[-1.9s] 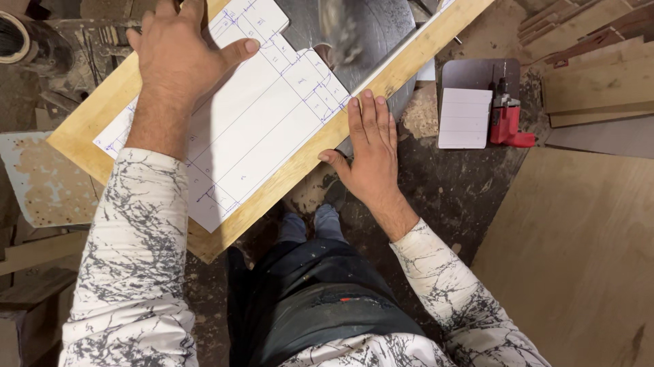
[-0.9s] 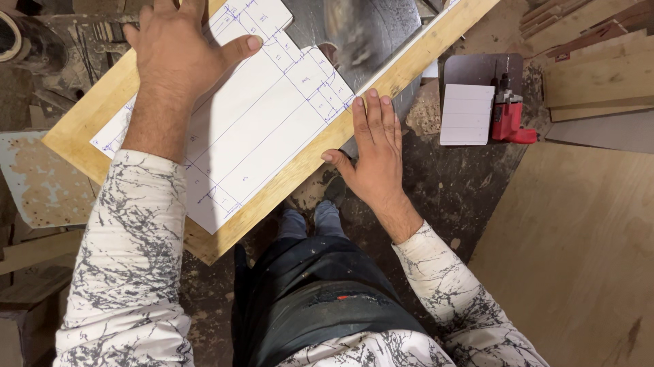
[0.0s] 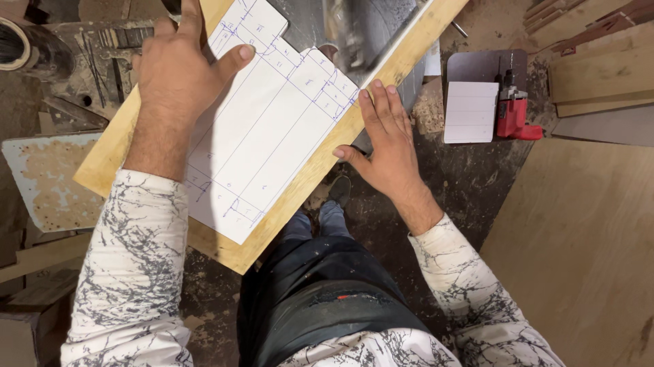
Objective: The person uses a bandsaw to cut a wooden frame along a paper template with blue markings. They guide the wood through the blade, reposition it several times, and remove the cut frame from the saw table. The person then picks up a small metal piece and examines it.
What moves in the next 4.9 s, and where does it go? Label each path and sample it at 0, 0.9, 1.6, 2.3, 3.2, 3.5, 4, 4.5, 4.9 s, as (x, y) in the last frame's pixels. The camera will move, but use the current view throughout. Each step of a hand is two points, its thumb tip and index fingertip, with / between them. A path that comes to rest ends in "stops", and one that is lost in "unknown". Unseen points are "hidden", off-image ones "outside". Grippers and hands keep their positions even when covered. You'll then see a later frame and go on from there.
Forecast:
plywood frame with paper template: (271, 117) (282, 118) (288, 114) (293, 115) (292, 111) stops
left hand: (249, 58)/outside (223, 81)/(174, 47) (226, 113)/(188, 86) (230, 123)/(194, 102) (229, 122)/(193, 102) (229, 120)/(194, 99) (229, 119)/(197, 92) (228, 118)/(195, 93) (231, 120)/(195, 103)
right hand: (334, 152)/(365, 92) (356, 115)/(366, 68) (366, 89)/(365, 49) (365, 80)/(361, 41) (361, 66)/(356, 31) (363, 69)/(355, 30) (361, 68)/(354, 36) stops

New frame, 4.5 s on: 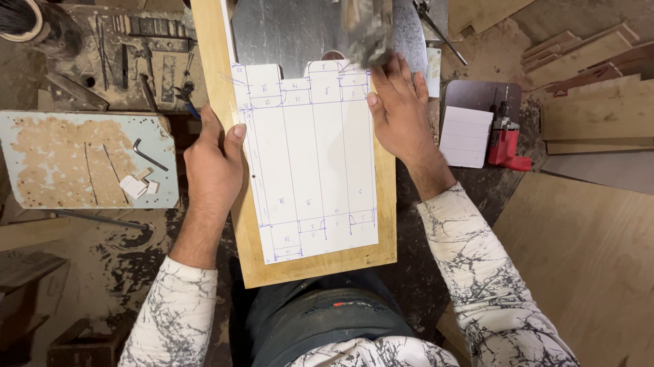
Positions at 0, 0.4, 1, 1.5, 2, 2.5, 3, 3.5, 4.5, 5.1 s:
plywood frame with paper template: (300, 126) (302, 123) (303, 120) (308, 125) (315, 125) (321, 120) (325, 118) (333, 108) (327, 103) (329, 103)
left hand: (237, 127)/(208, 97) (240, 129)/(205, 106) (241, 124)/(209, 98) (235, 140)/(217, 110) (245, 147)/(225, 118) (279, 167)/(280, 171) (351, 193)/(362, 204) (386, 210)/(380, 210) (342, 202)/(323, 142) (343, 203)/(325, 145)
right hand: (372, 94)/(370, 62) (373, 91)/(370, 64) (375, 84)/(375, 84) (377, 84)/(371, 52) (378, 79)/(369, 63) (369, 68)/(369, 62) (365, 61)/(364, 32) (348, 53)/(356, 4) (344, 47)/(348, 4) (349, 55)/(346, 32)

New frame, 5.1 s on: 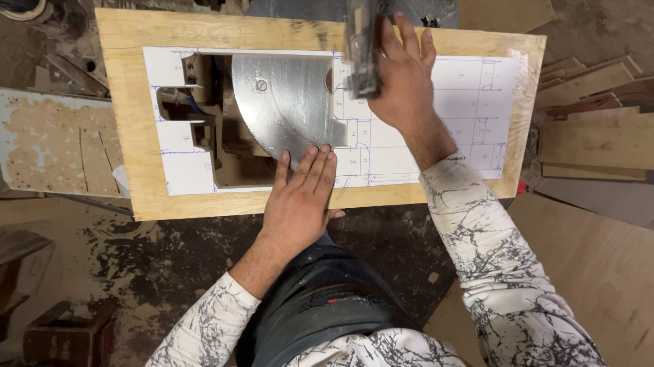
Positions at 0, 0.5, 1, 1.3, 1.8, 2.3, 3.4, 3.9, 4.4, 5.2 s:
right hand: (361, 69)/(360, 46) (361, 64)/(351, 35) (365, 66)/(383, 23) (350, 79)/(358, 39) (355, 64)/(349, 34) (355, 77)/(374, 19) (361, 80)/(353, 22) (359, 68)/(355, 31) (371, 88)/(357, 21) (356, 48)/(363, 23)

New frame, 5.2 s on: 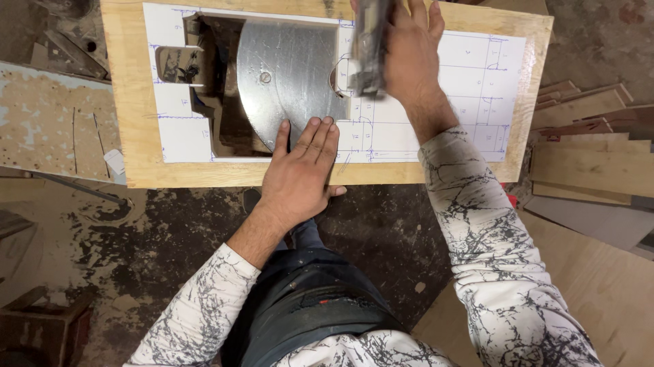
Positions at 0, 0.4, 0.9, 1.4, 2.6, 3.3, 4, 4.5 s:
plywood frame with paper template: (337, 94) (339, 89) (338, 95) (336, 93) (320, 77) (314, 83) (351, 86) (352, 58)
small white-faced wood offcut: hidden hidden (341, 80) (339, 73) (257, 54) (262, 74) (183, 200) (157, 165)
left hand: (344, 191)/(331, 128) (343, 188)/(331, 125) (340, 150)/(322, 122) (351, 114)/(332, 86) (294, 166)/(305, 126) (258, 76)/(257, 58) (184, 198)/(190, 185) (157, 167)/(164, 169)
right hand: (361, 36)/(369, 12) (376, 67)/outside (356, 57)/(364, 20) (357, 40)/(352, 6) (448, 103)/(441, 101) (524, 126)/(517, 122) (333, 176)/(345, 141) (349, 156)/(353, 125)

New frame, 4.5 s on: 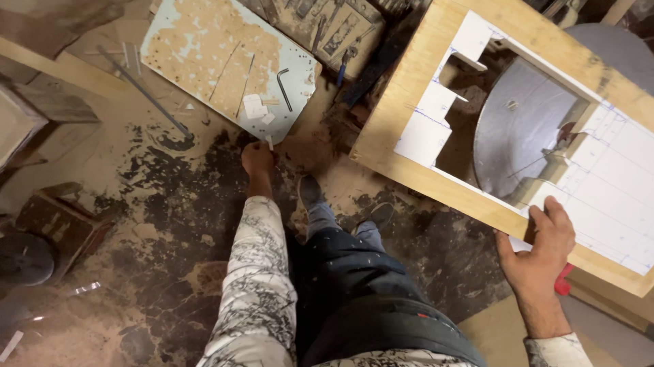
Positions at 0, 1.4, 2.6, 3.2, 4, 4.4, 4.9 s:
plywood frame with paper template: (567, 153) (521, 204) (264, 200) (263, 178) (262, 190) stops
small white-faced wood offcut: (270, 143) hidden (273, 159) stops
left hand: (262, 143)/(265, 147) (412, 123)/(398, 126) (254, 204)/(257, 200) (255, 180)/(258, 168) (481, 204)/(480, 195) (494, 204)/(494, 196) (469, 167)/(469, 161)
right hand: (501, 231)/(533, 209) (525, 290)/(545, 264) (434, 334)/(439, 319) (429, 322)/(435, 311) (480, 213)/(478, 209) stops

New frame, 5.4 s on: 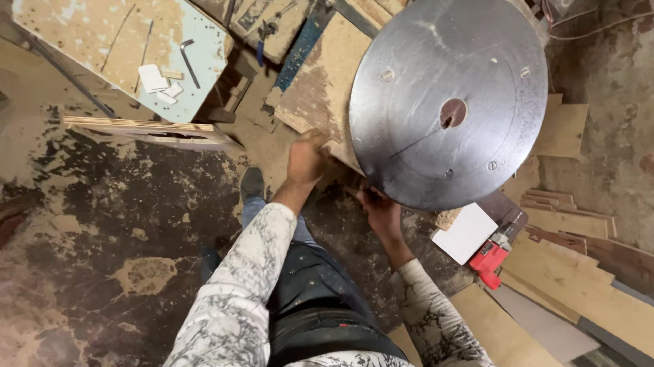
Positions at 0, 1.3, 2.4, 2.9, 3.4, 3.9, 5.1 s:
black hex key: (188, 63) (208, 49) (317, 202) (339, 229) (361, 256) (440, 175) (440, 175)
small metal blade clamp: hidden hidden (287, 196) (281, 197) (275, 198) (268, 199) hidden
left hand: (324, 147)/(328, 134) (144, 88)/(157, 99) (286, 193)/(299, 206) (296, 202)/(342, 220) (302, 252)/(280, 273) (256, 210)/(266, 213) (182, 177)/(184, 194)
right hand: (363, 193)/(366, 192) (208, 49)/(214, 48) (298, 204)/(309, 213) (307, 222)/(323, 230) (287, 305)/(300, 298) (348, 208)/(361, 198) (235, 68)/(236, 78)

